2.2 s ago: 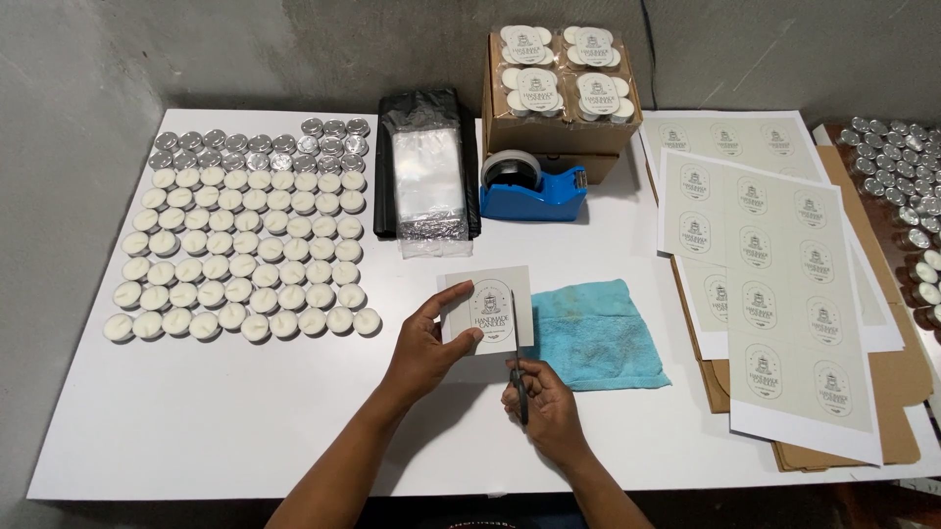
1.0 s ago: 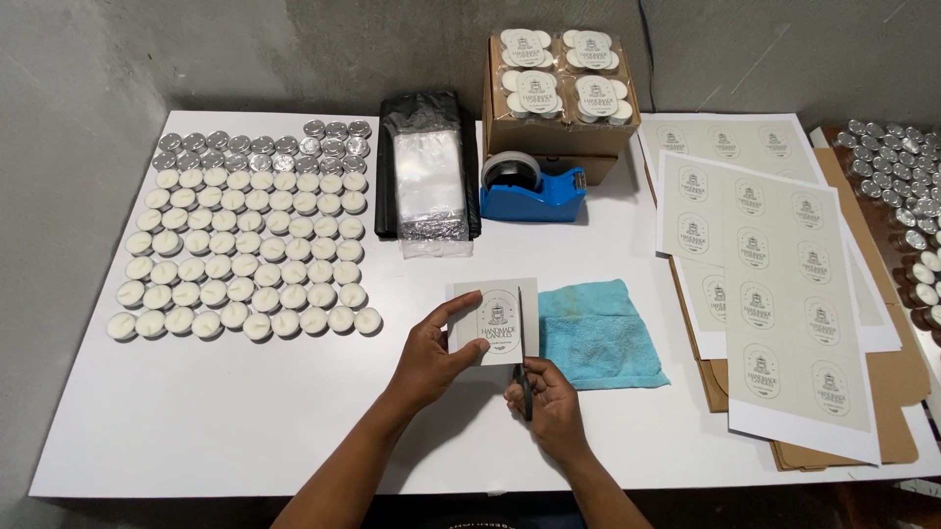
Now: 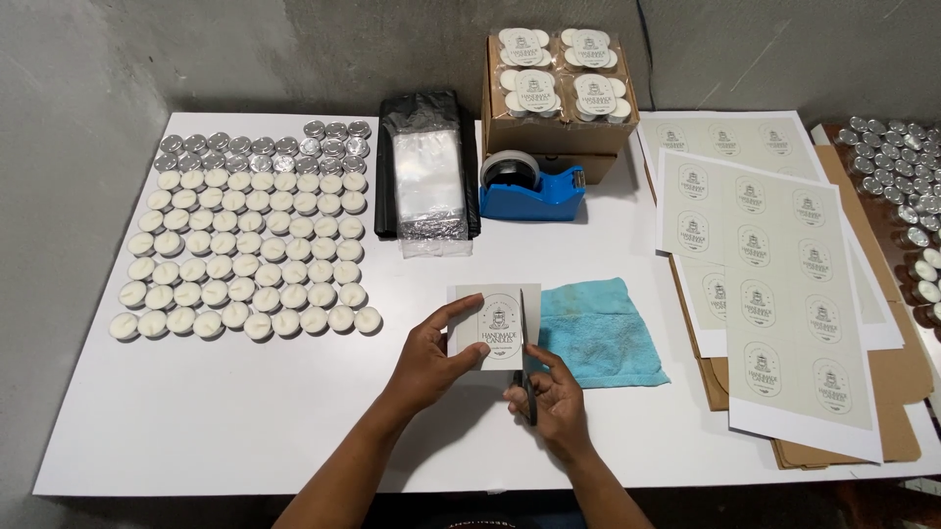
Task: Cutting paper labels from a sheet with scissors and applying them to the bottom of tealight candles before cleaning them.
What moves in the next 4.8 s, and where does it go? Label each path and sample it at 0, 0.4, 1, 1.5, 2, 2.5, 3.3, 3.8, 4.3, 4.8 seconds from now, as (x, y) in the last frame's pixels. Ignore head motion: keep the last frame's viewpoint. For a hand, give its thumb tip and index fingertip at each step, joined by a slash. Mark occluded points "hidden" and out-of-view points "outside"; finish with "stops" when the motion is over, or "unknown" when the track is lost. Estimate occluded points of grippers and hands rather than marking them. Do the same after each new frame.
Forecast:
left hand: (486, 349)/(483, 302) (485, 355)/(487, 307) (481, 357)/(484, 308) (478, 359)/(482, 310) (475, 355)/(481, 305) (474, 357)/(484, 308) (479, 360)/(491, 310) (477, 360)/(491, 312) stops
right hand: (511, 394)/(526, 346) (515, 395)/(527, 347) (515, 397)/(524, 351) (520, 392)/(525, 350) (521, 392)/(525, 348) (525, 393)/(529, 347) (530, 393)/(533, 346) (533, 393)/(534, 347) stops

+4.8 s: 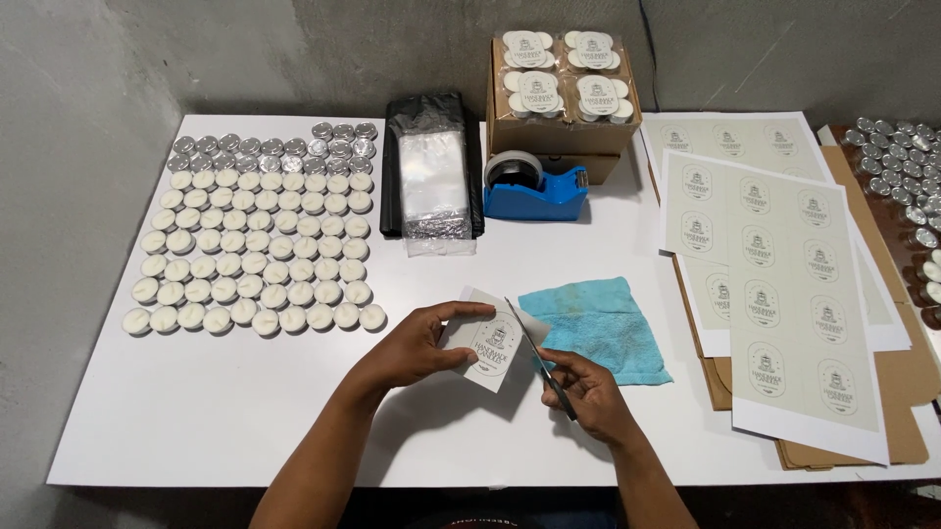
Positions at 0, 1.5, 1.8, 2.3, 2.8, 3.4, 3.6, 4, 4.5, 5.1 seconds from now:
printed paper label: (496, 339) (492, 328) (492, 328) (488, 328) (488, 319) (487, 317) (487, 317) (485, 320) (484, 323) (488, 327)
left hand: (473, 358)/(495, 314) (484, 337)/(478, 317) (484, 336)/(477, 318) (482, 336)/(475, 317) (482, 328)/(476, 310) (481, 326)/(473, 310) (480, 326)/(475, 310) (478, 325)/(477, 305) (477, 326)/(476, 304) (482, 339)/(483, 303)

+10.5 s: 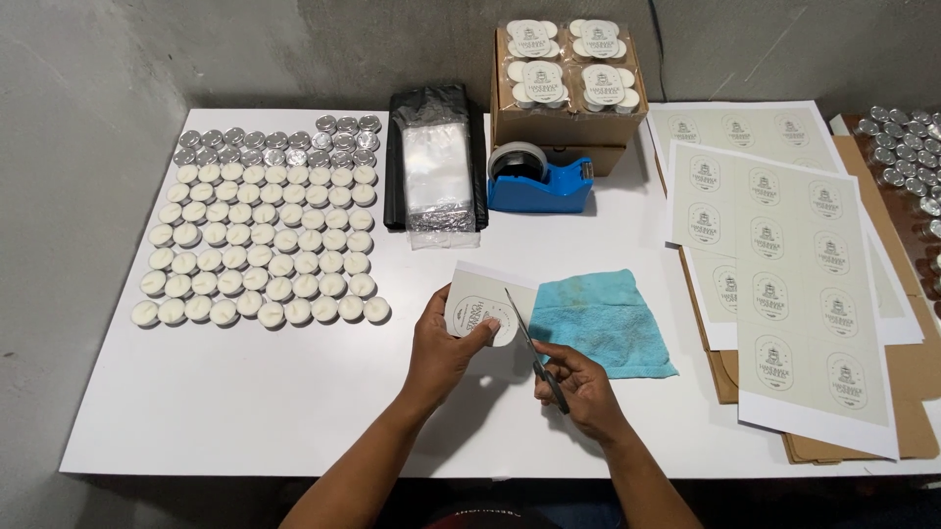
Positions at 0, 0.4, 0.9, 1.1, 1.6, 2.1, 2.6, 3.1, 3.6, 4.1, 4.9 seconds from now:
left hand: (496, 323)/(471, 287) (496, 325)/(471, 282) (493, 327)/(472, 279) (492, 328)/(471, 278) (496, 333)/(481, 271) (492, 335)/(479, 268) (480, 305)/(466, 277) (490, 320)/(485, 299) stops
right hand: (537, 386)/(534, 344) (539, 388)/(534, 346) (541, 391)/(535, 349) (541, 392)/(535, 350) (543, 391)/(536, 353) (542, 394)/(535, 356) (524, 388)/(524, 351) (518, 397)/(518, 357) stops

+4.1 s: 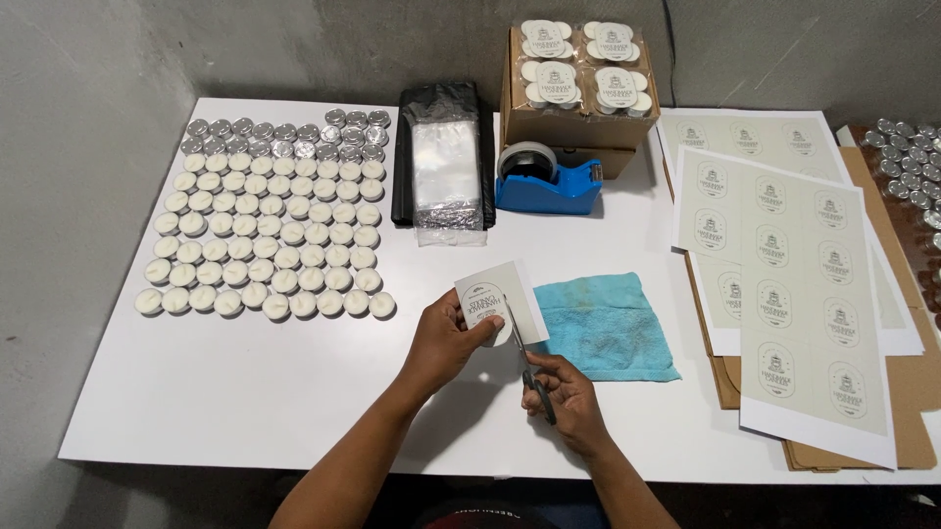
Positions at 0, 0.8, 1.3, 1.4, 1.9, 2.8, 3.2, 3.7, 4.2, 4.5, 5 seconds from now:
printed paper label: (490, 310) (489, 308) (489, 308) (493, 306) (500, 320) (503, 322) (503, 323) (505, 331) stops
left hand: (500, 321)/(495, 298) (499, 320)/(494, 299) (498, 320)/(494, 300) (494, 311)/(495, 297) (498, 311)/(492, 331) (501, 316)/(499, 331) (500, 316)/(491, 336) (506, 323)/(509, 330) (509, 326)/(516, 328) (508, 326)/(513, 329) (505, 326)/(504, 334)

